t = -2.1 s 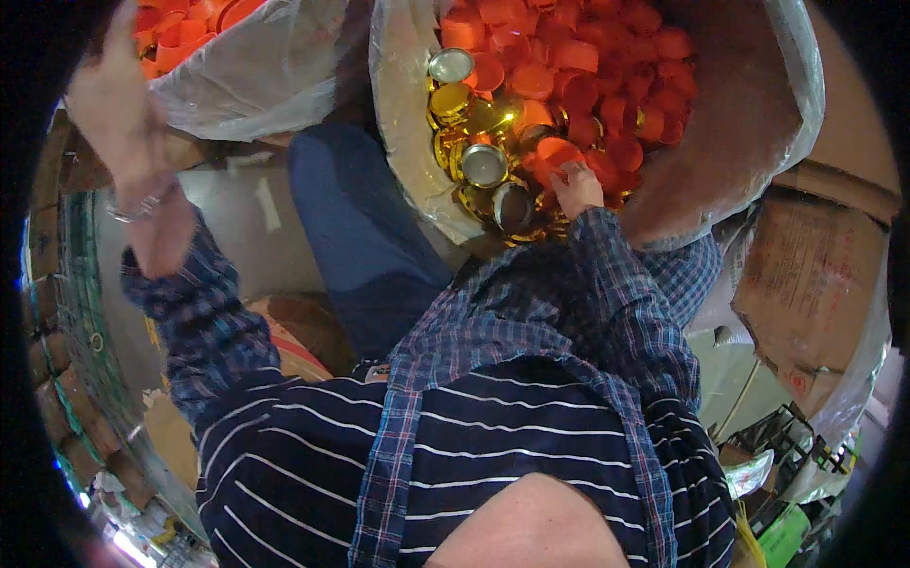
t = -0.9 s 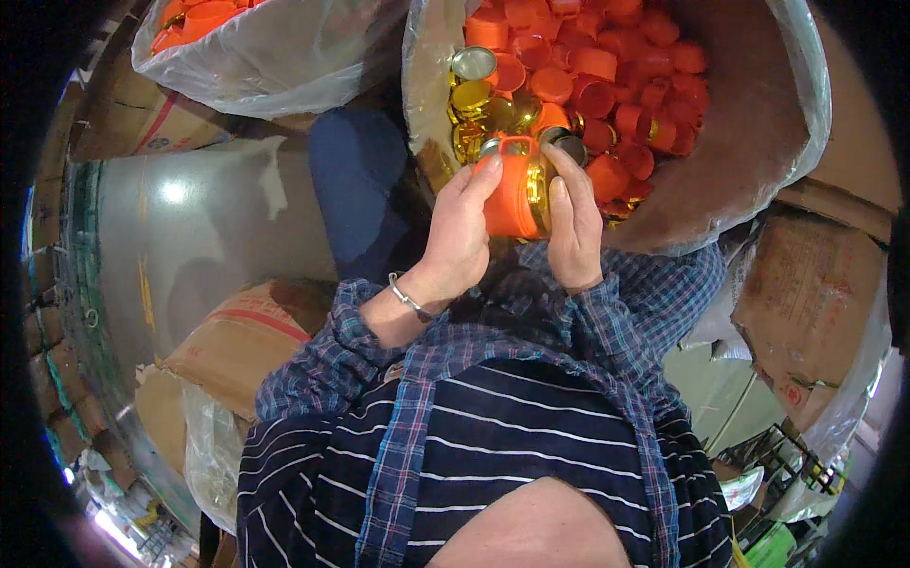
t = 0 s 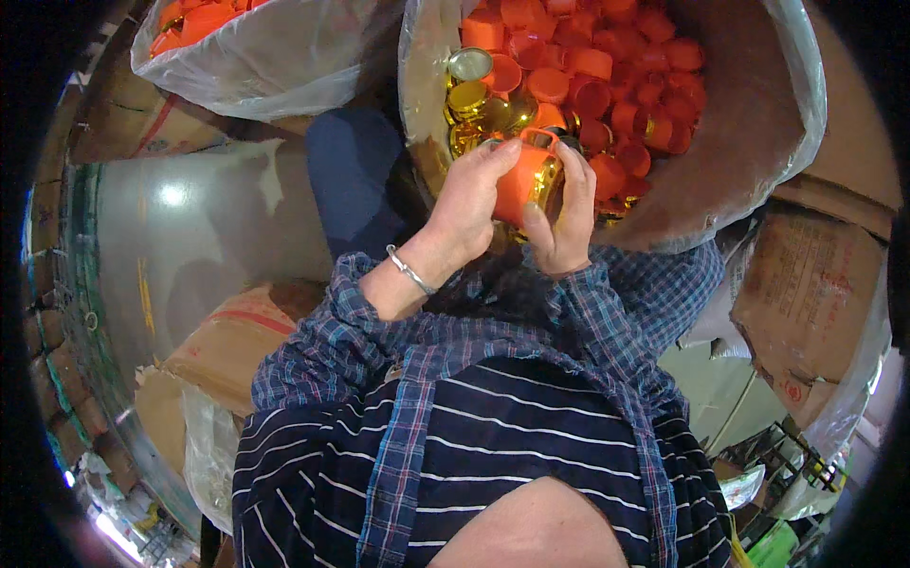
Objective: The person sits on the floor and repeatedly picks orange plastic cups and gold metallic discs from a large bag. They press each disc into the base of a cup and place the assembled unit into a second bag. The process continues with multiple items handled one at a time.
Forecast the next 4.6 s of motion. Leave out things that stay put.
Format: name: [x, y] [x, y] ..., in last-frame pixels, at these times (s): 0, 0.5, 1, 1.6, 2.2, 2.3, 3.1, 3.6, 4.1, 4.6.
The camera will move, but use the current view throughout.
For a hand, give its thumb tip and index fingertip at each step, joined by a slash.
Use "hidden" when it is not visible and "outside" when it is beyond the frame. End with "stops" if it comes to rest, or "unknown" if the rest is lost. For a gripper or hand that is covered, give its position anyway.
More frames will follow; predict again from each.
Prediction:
orange plastic cup: [589, 62] [589, 62] [589, 62] [589, 62] [589, 62] [589, 62] [593, 72] [561, 167] [559, 213] [564, 225]
gold metallic disc: hidden hidden hidden hidden hidden hidden [565, 192] [606, 175] [605, 194] [602, 218]
left hand: [511, 141]/[529, 147] [510, 134]/[536, 144] [515, 128]/[543, 142] [526, 155]/[543, 162] outside outside [584, 88]/[595, 53] [552, 163]/[558, 154] [557, 198]/[570, 194] [563, 233]/[576, 216]
right hand: [518, 198]/[562, 141] [533, 192]/[570, 146] [540, 180]/[566, 138] [562, 161]/[559, 150] [563, 163]/[576, 154] [565, 157]/[582, 144] [576, 192]/[583, 188] [598, 178]/[612, 179] [594, 190]/[591, 176] [582, 215]/[590, 168]

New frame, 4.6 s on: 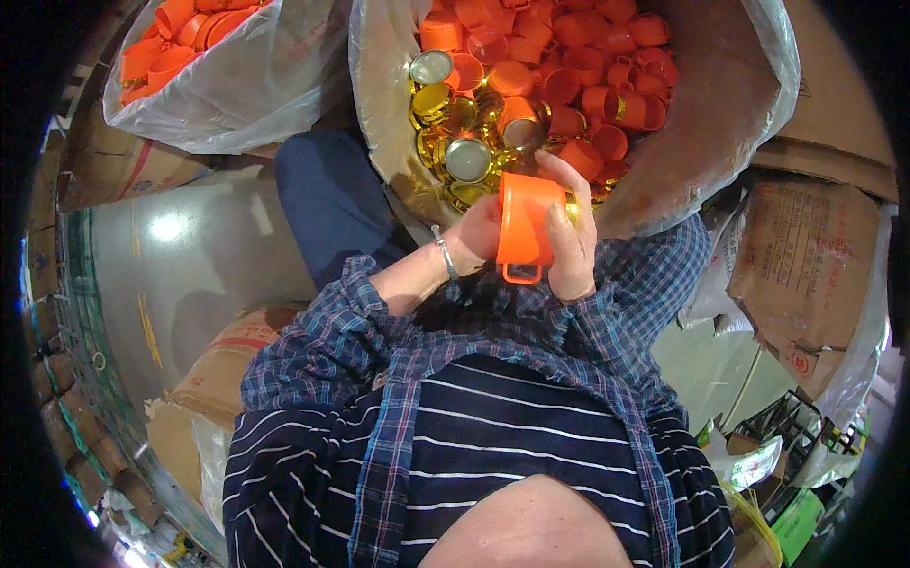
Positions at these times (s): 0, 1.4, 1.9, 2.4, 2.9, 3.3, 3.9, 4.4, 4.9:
orange plastic cup: [529, 223] [524, 202] [515, 199] [519, 194] [500, 193] [503, 189] [491, 196] [494, 194] [321, 78]
gold metallic disc: [570, 210] [552, 217] [552, 201] [549, 193] [525, 185] [533, 179] [514, 183] [462, 196] [296, 93]
left hand: [535, 229]/[546, 210] [552, 229]/[531, 194] [506, 167]/[524, 173] [505, 155]/[528, 168] [478, 145]/[507, 157] [487, 143]/[511, 150] [463, 148]/[501, 147] [457, 177]/[490, 159] [273, 98]/[305, 63]
right hand: [543, 212]/[551, 161] [589, 176]/[562, 161] [536, 190]/[549, 166] [539, 178]/[546, 156] [512, 184]/[523, 155] [522, 172]/[535, 148] [510, 176]/[528, 141] [519, 165]/[498, 161] [515, 169]/[490, 183]

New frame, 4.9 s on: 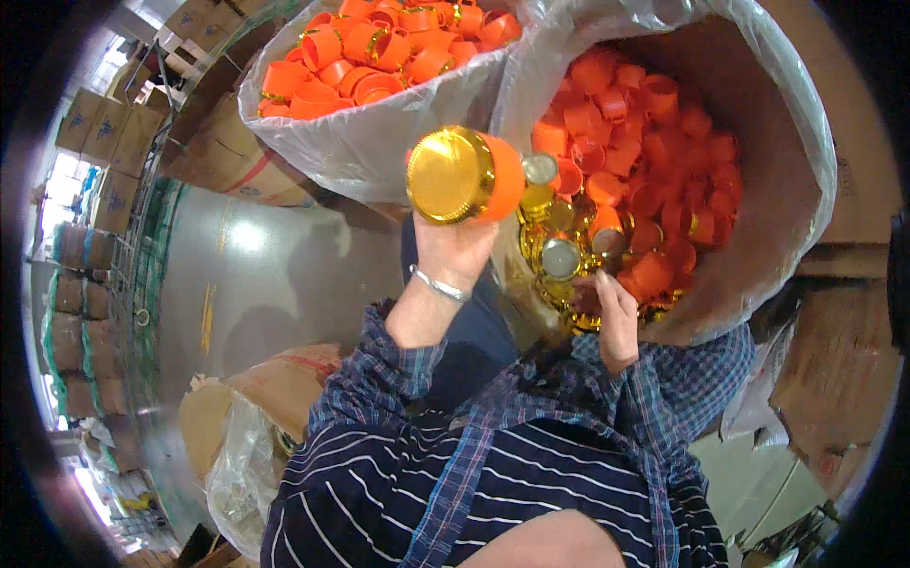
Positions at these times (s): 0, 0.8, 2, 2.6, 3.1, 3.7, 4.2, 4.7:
gold metallic disc: [446, 175] [511, 183] hidden hidden hidden hidden hidden hidden
left hand: [427, 173]/[457, 151] [439, 154]/[472, 142] [598, 109]/[577, 76] [582, 157]/[570, 121] [590, 234]/[579, 222] [589, 182]/[581, 180] [614, 102]/[609, 74] [609, 119]/[611, 105]
right hand: [601, 274]/[578, 283] [591, 282]/[578, 286] [688, 146]/[707, 145] [633, 231]/[639, 215] [665, 145]/[673, 134] [623, 187]/[627, 175] [657, 144]/[664, 135] [629, 151]/[635, 145]

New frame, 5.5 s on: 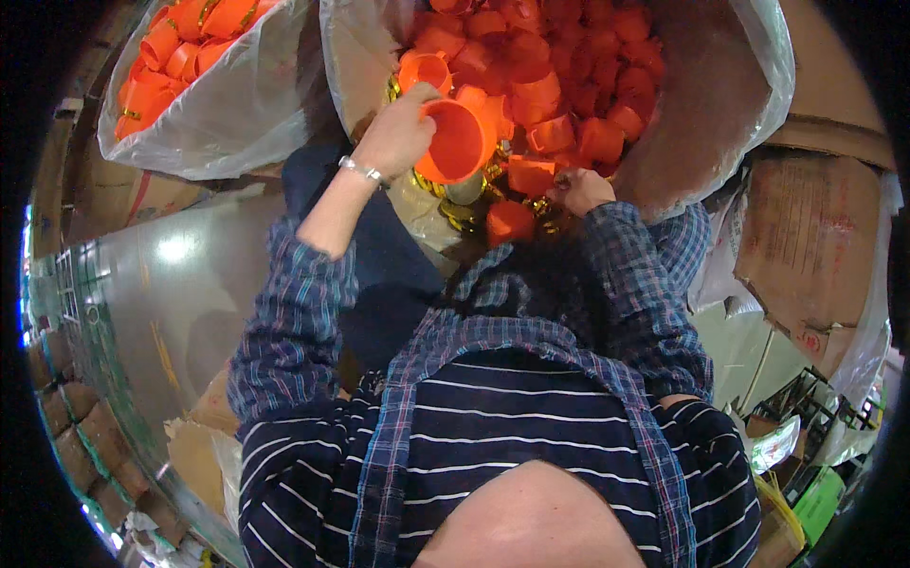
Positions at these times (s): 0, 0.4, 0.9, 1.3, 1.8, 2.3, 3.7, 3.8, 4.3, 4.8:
orange plastic cup: [455, 141] [481, 236] [486, 223] [501, 251] [495, 258] [513, 213] [518, 238] [519, 235] [515, 252] [528, 235]
gold metallic disc: hidden hidden [533, 219] [545, 236] [531, 261] hidden [538, 259] [540, 255] [538, 276] [559, 246]
left hand: [425, 123]/[438, 109] [471, 235]/[483, 217] [507, 242]/[515, 216] [525, 245]/[538, 205] [520, 260]/[533, 234] [508, 214]/[516, 208] [551, 279]/[520, 221] [553, 276]/[523, 222] [543, 299]/[518, 230] [549, 295]/[524, 207]
right hand: [553, 194]/[561, 184] [557, 196]/[559, 191] [517, 240]/[540, 212] [533, 260]/[534, 188] [487, 277]/[504, 210] [546, 179]/[526, 172] [539, 203]/[519, 204] [543, 192]/[515, 200] [550, 208]/[522, 217] [560, 189]/[527, 188]

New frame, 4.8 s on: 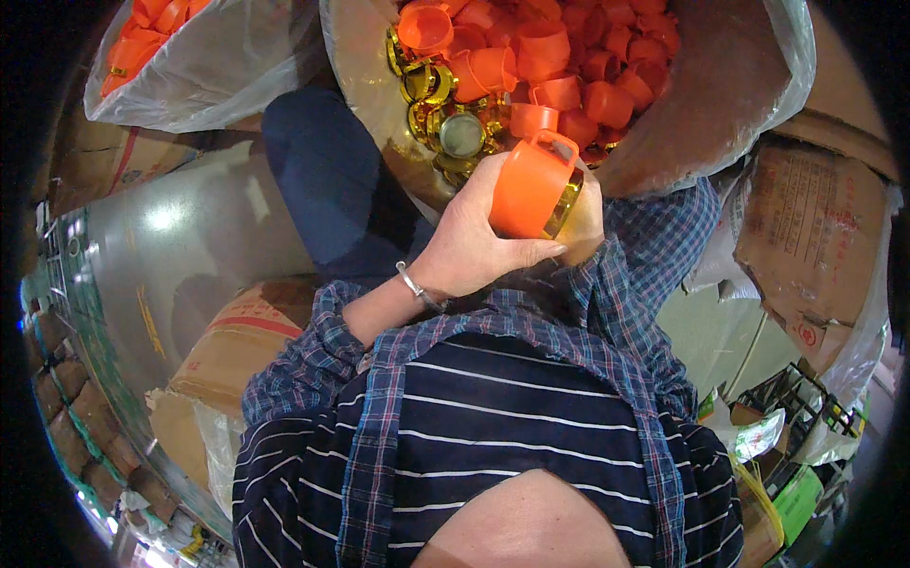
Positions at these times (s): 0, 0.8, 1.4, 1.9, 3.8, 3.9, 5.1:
orange plastic cup: [532, 189] [479, 176] hidden hidden hidden hidden hidden
gold metallic disc: [564, 203] [506, 175] hidden hidden hidden hidden hidden
orange plastic cup: [492, 70] [492, 70] [492, 70] [503, 67] [522, 160] [530, 160] [525, 182]
gold metallic disc: hidden hidden hidden hidden [556, 135] [556, 137] [550, 197]
left hand: [553, 254]/[530, 157] [453, 137]/[484, 139] unknown
right hand: [567, 145]/[532, 140] [482, 186]/[517, 135] [549, 161]/[560, 151] [569, 165]/[570, 162] [553, 142]/[543, 107] [568, 131]/[547, 105] [569, 126]/[530, 126]

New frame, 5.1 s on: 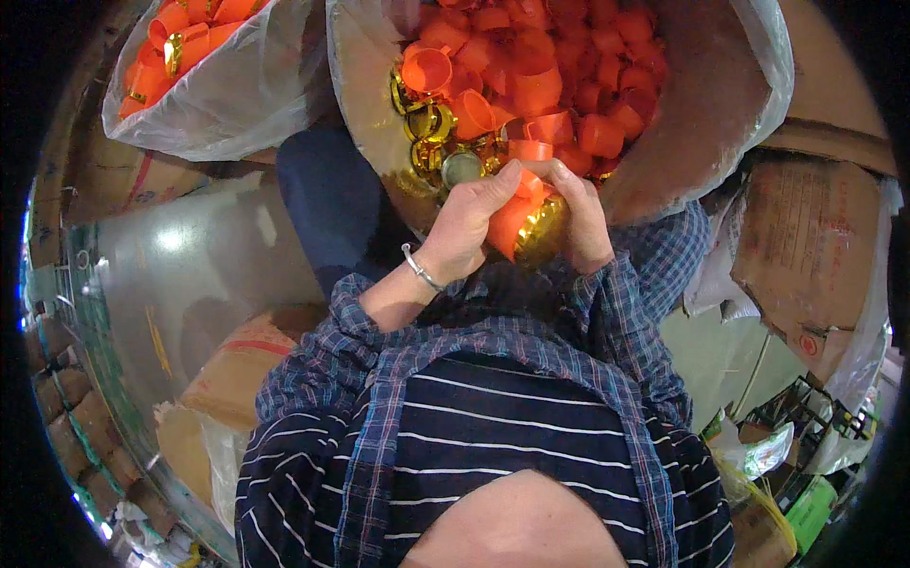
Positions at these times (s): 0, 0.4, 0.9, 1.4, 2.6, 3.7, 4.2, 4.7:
orange plastic cup: [516, 217] [520, 208] [520, 189] [526, 190] hidden hidden hidden hidden
gold metallic disc: [540, 230] [544, 232] [558, 199] [562, 181] hidden hidden hidden hidden
orange plastic cup: [473, 114] [473, 114] [473, 114] [473, 114] [473, 114] [429, 157] [464, 190] [479, 204]
gold metallic disc: hidden hidden hidden hidden hidden [486, 174] [535, 174] [517, 193]
left hand: [510, 168]/[539, 181] [551, 253]/[519, 181] [555, 238]/[526, 175] [519, 190]/[534, 173] unknown
right hand: [557, 162]/[522, 163] [572, 165]/[533, 174] [583, 163]/[541, 152] [559, 180]/[550, 152] [542, 183]/[547, 175] [506, 168]/[509, 160] [549, 162]/[550, 139] [497, 207]/[513, 154]

